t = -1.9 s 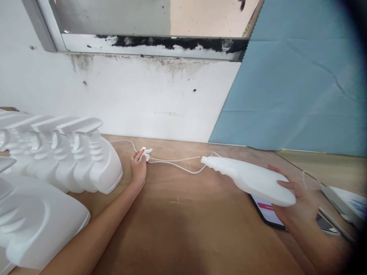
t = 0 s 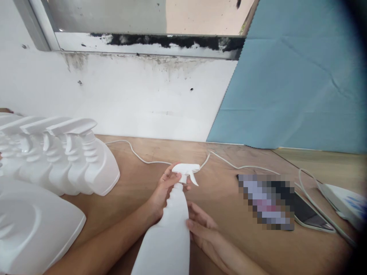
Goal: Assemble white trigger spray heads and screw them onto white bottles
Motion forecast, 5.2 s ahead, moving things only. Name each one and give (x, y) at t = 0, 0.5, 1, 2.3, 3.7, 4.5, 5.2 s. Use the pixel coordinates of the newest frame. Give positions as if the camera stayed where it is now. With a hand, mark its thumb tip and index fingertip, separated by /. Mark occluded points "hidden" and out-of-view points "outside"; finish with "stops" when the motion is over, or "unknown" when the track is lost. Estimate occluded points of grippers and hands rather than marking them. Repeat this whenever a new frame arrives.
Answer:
white plastic bottle: (168, 238) (181, 236) hidden (180, 240) (173, 243) (180, 242) (179, 243)
white trigger spray head: (186, 170) (181, 168) (180, 172) (179, 177) hidden (179, 177) (181, 180)
left hand: (182, 173)/(179, 162) (176, 169)/(175, 160) (175, 172)/(174, 167) (174, 169)/(168, 176) unknown
right hand: (188, 218)/(179, 202) (181, 187)/(170, 195) unknown

